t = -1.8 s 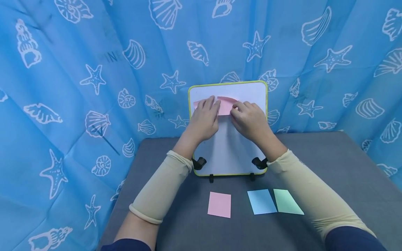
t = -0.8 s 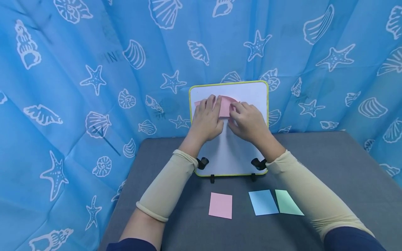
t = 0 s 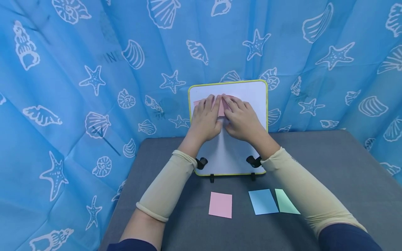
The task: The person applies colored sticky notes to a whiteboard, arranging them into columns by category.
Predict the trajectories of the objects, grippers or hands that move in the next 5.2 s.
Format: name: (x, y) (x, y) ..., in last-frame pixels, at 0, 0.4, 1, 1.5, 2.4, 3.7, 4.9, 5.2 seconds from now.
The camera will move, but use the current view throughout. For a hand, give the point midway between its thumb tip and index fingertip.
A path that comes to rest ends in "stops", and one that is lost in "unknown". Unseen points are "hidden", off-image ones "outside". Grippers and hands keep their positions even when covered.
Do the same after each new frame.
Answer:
left hand: (223, 107) (222, 108) (223, 108) (227, 126) (226, 176) (223, 203) (223, 203) (220, 201)
right hand: (230, 116) (242, 121) (249, 121) (252, 129) (233, 170) (231, 202) (229, 208) (229, 203)

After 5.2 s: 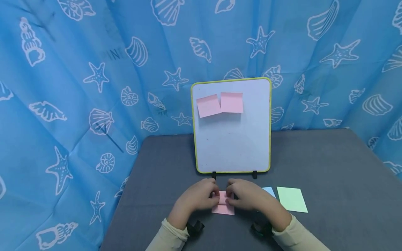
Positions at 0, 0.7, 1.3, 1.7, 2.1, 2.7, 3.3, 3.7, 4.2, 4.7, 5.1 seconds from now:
pink sticky note: (222, 199) (222, 197) (224, 193) (224, 192) (225, 190) (226, 187) (240, 171) (245, 170) (254, 159) (259, 132) (261, 111)
left hand: (222, 198) (221, 194) (223, 212) (223, 212) (222, 211) (224, 212) (223, 213) (225, 212) (226, 213) (225, 207) (229, 184)
right hand: (231, 200) (231, 198) (234, 195) (236, 194) (237, 192) (241, 189) (252, 178) (260, 174) (268, 164) (275, 138) (278, 117)

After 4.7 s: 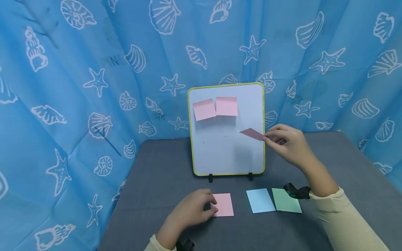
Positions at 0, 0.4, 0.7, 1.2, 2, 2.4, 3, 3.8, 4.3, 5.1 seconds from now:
pink sticky note: (252, 134) (254, 113) (254, 103) (250, 100) (252, 104) stops
left hand: (221, 208) (224, 185) (234, 166) (246, 123) (247, 110) (248, 113) (247, 116) (247, 117) (247, 119) (254, 175)
right hand: (268, 140) (270, 120) (267, 111) (263, 106) (264, 111) (262, 113) (254, 107) (261, 105) (266, 106) (266, 175)

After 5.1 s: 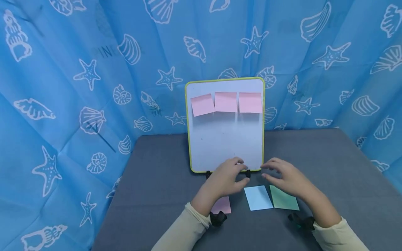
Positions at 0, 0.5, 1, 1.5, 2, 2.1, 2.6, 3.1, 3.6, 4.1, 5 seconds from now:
blue sticky note: (258, 197) (258, 197) (260, 198) (260, 196) (257, 194) (257, 193) (257, 190) (257, 190) (257, 190) (258, 189) (262, 188)
pad of blue sticky notes: (258, 197) (258, 197) (258, 197) (258, 197) (258, 197) (258, 197) (263, 203) stops
left hand: (253, 173) (258, 197) (260, 202) (258, 199) (256, 195) (257, 196) (259, 209) (260, 210) (260, 209) (260, 209) (259, 216)
right hand: (265, 173) (262, 202) (262, 203) (259, 198) (261, 194) (262, 193) (264, 189) (263, 189) (263, 189) (265, 187) (269, 184)

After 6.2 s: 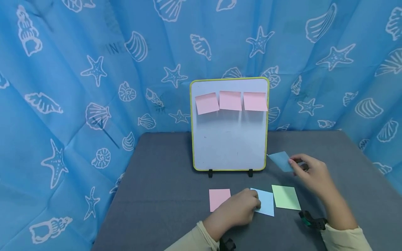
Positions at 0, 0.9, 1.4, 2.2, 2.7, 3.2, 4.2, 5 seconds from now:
blue sticky note: (281, 161) (236, 138) (214, 128) (213, 133) stops
pad of blue sticky notes: (265, 203) (255, 204) stops
blue sticky note: (265, 203) (254, 203) stops
left hand: (260, 208) (223, 161) (204, 138) (214, 135) (214, 137) (213, 138) stops
right hand: (294, 161) (251, 145) (228, 135) (222, 140) (222, 143) (219, 141) (217, 134) (230, 135)

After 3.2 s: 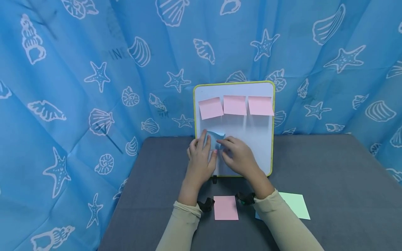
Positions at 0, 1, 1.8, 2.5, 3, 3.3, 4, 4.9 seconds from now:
blue sticky note: (258, 215) (258, 215) (258, 215) (258, 215) (258, 215) (258, 215) (267, 217) (264, 213)
left hand: (217, 143) (214, 145) (216, 145) (228, 156) (255, 182) (264, 200) (267, 216) (264, 208)
right hand: (224, 146) (221, 139) (234, 140) (255, 174) (266, 198) (269, 207) (268, 216) (270, 210)

